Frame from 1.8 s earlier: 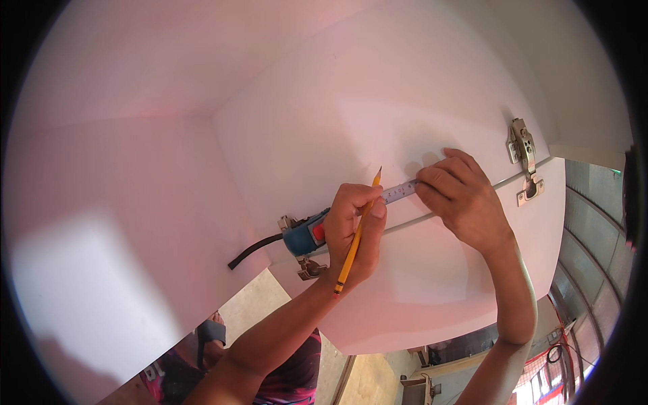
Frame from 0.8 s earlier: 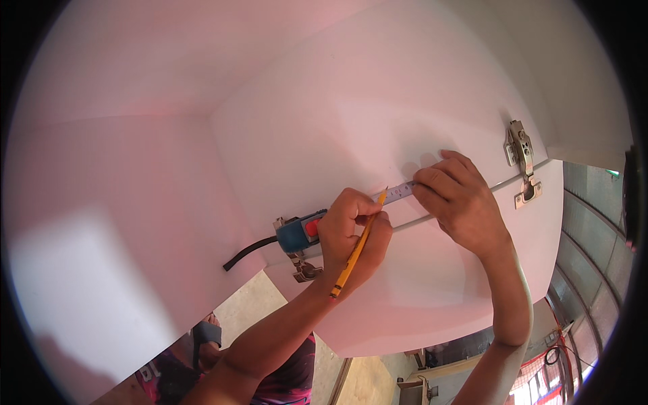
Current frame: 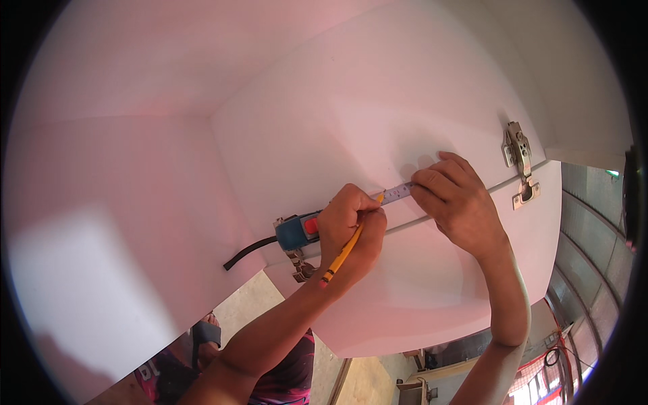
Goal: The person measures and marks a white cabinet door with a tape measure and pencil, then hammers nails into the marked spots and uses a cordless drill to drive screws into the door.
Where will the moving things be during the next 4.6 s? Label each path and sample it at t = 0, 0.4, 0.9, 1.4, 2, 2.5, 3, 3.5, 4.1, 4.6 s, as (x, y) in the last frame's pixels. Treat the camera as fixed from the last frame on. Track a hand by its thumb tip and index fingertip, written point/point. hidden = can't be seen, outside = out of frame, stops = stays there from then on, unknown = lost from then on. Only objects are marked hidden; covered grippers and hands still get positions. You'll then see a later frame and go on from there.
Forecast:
yellow pencil: (351, 244) (352, 243) (350, 243) (295, 205) (353, 158) (334, 172) (331, 172) (331, 171) (340, 87) (284, 76)
blue and red tape measure: (299, 232) (298, 232) (297, 231) (319, 245) (328, 309) (316, 358) (308, 341) (309, 339) (303, 333) (308, 210)
left hand: (374, 208)/(372, 209) (375, 208)/(373, 210) (375, 209)/(372, 210) (350, 169)/(362, 163) (390, 194)/(385, 188) (367, 185)/(369, 184) (368, 183)/(368, 183) (369, 183)/(369, 183) (412, 129)/(402, 151) (353, 109)/(359, 88)
right hand: (423, 203)/(426, 193) (423, 202)/(425, 193) (424, 204)/(426, 195) (432, 228)/(438, 224) (437, 298)/(440, 287) (409, 334)/(416, 333) (402, 330)/(408, 329) (400, 326)/(409, 329) (415, 322)/(425, 321) (455, 136)/(463, 126)

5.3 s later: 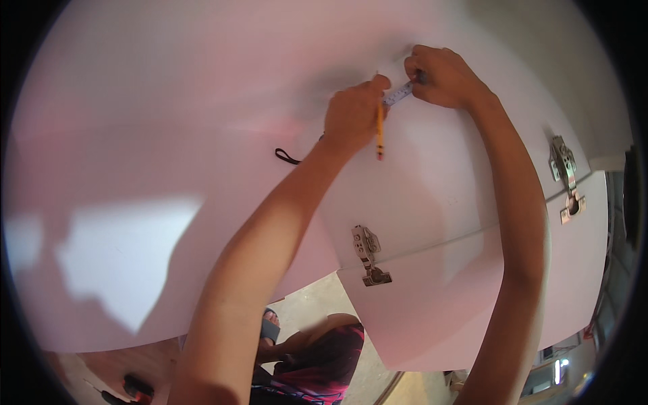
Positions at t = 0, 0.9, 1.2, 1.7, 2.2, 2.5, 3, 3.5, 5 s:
yellow pencil: (381, 124) (408, 109) (411, 105) (390, 106) (369, 88) (368, 95) (368, 97) (361, 95) (366, 92)
blue and red tape measure: (324, 138) (333, 129) stops
left hand: (384, 106)/(384, 87) (388, 101)/(388, 91) (393, 98)/(391, 89) (392, 85)/(389, 75) (384, 66)/(393, 75) (383, 76)/(388, 85) (384, 80)/(389, 87) (385, 83)/(385, 91) (388, 86)/(389, 93)
right hand: (424, 86)/(425, 78) (433, 96)/(427, 91) (432, 106)/(424, 94) (404, 128)/(405, 94) (405, 129)/(408, 96) unknown

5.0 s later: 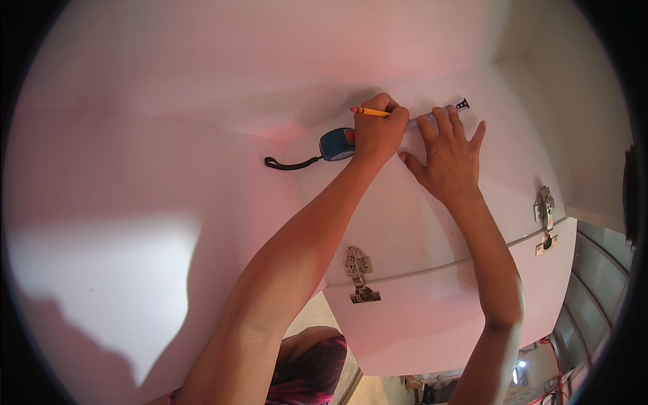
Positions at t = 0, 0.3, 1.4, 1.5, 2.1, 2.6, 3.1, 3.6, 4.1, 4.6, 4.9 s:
yellow pencil: (378, 113) (378, 113) (380, 98) (379, 100) (370, 96) (371, 94) (374, 94) (373, 91) (381, 84) (378, 195) outside
blue and red tape measure: (337, 144) (338, 144) (333, 193) (327, 205) (310, 216) (303, 215) (303, 215) (304, 214) (308, 218) (297, 217) (287, 202)
left hand: (401, 112)/(400, 119) (401, 112)/(400, 119) (413, 111)/(415, 110) (406, 112)/(407, 110) (400, 115)/(393, 111) (401, 114)/(391, 113) (402, 115)/(393, 113) (401, 113)/(392, 111) (411, 107)/(408, 106) (427, 205)/(366, 212) (395, 375)/(336, 348)
right hand: (412, 153)/(426, 121) (413, 153)/(426, 122) (410, 178)/(410, 183) (401, 189)/(402, 195) (322, 224)/(325, 223) (305, 232)/(315, 235) (308, 228)/(321, 228) (308, 227)/(321, 224) (308, 228)/(322, 223) (284, 213)/(302, 204) (275, 201)/(317, 173)

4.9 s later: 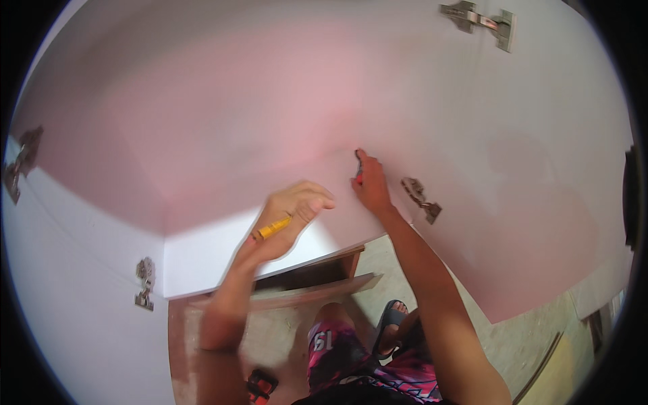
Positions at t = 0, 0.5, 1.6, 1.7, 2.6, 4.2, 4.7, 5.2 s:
yellow pencil: (273, 229) hidden (255, 307) (249, 322) (259, 353) hidden hidden hidden
blue and red tape measure: (359, 175) (281, 223) (264, 289) (259, 299) (266, 356) stops
left hand: (319, 200)/(328, 211) (356, 334)/(358, 339) (258, 289)/(261, 287) (253, 302)/(258, 302) (263, 355)/(267, 359) unknown
right hand: (355, 179)/(362, 149) (279, 212)/(282, 189) (271, 187)/(245, 221) (269, 190)/(246, 223) (250, 211)/(245, 229) (339, 337)/(341, 333) outside/(442, 391) outside

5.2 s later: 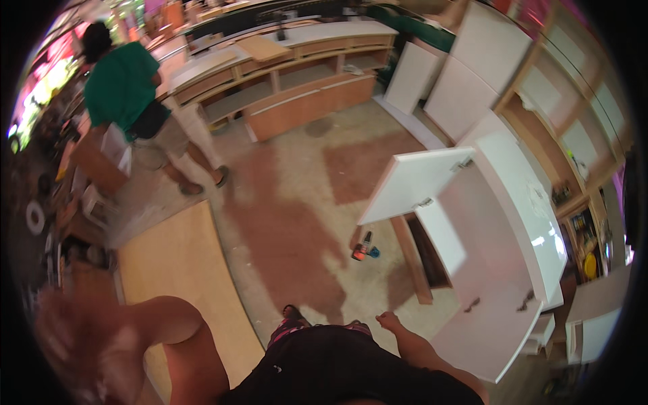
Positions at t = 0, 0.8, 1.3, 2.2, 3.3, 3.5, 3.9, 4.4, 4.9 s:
right hand: (374, 318)/(379, 320) (307, 224)/(317, 226) (233, 171)/(238, 172) (149, 154)/(153, 156) (121, 144)/(123, 146) (117, 137)/(118, 139) (139, 129)/(140, 130) (135, 106)/(138, 108) (165, 91)/(167, 94)

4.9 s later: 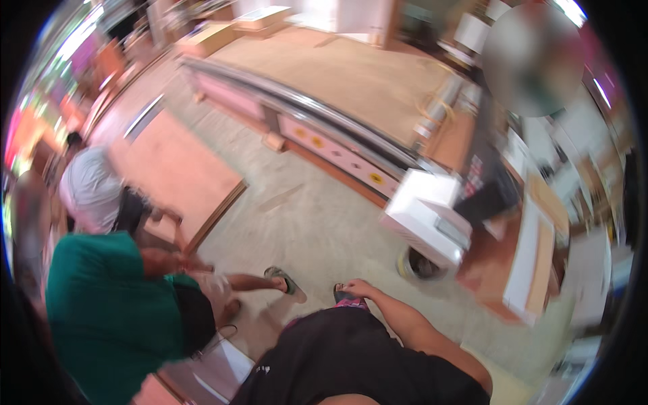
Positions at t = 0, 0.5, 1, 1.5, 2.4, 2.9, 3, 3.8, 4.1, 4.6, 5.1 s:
left hand: (284, 346)/(285, 348) (269, 256)/(270, 262) (213, 152)/(214, 157) (173, 146)/(174, 151) (122, 153)/(124, 156) (119, 174)/(121, 177) (110, 178)/(112, 182) (46, 200)/(47, 203) (50, 230)/(52, 232) (59, 239)/(60, 242) (64, 244)/(65, 250)
right hand: (353, 289)/(356, 288) (361, 204)/(365, 207) (285, 146)/(289, 150) (214, 92)/(216, 93) (141, 120)/(143, 120) (106, 134)/(108, 135) (107, 134)/(109, 134) (96, 142)/(98, 142) (69, 173)/(69, 173) (71, 196)/(71, 198) (73, 197)/(73, 200)

